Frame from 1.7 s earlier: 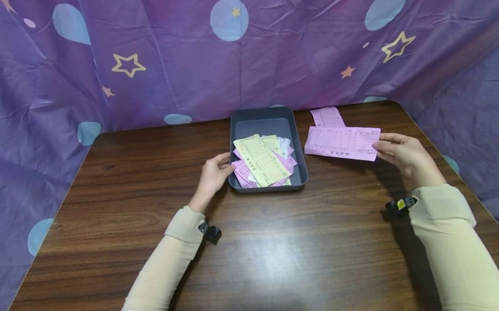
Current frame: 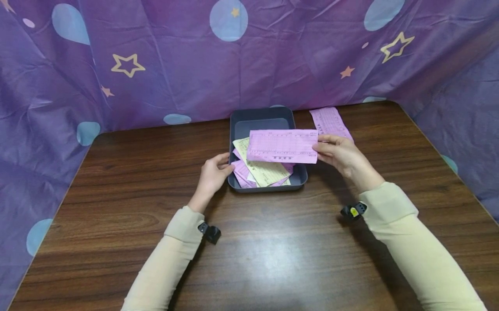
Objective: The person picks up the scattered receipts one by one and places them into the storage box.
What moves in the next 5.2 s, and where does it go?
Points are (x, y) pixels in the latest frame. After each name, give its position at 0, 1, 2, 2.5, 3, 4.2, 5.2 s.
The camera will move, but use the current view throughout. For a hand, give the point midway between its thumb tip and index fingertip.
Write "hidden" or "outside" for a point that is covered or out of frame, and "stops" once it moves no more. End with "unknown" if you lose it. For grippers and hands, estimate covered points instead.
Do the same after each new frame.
pink paper receipt: (282, 146) (268, 158) (268, 162) (264, 165) stops
right hand: (319, 144) (303, 153) (303, 154) (309, 148) (335, 137) (353, 137) (352, 142)

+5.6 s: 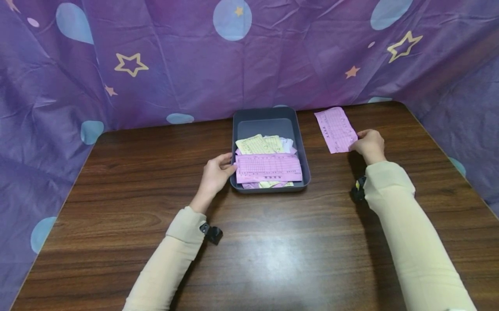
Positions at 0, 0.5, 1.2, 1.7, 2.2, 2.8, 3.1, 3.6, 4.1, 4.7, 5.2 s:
pink paper receipt: (337, 130) (336, 130) (335, 127) (339, 119) (328, 114) (298, 125) (285, 135) (271, 145) (268, 150) stops
right hand: (358, 142) (359, 142) (357, 134) (357, 130) (350, 129) (324, 137) (312, 144) (298, 152) (295, 156) stops

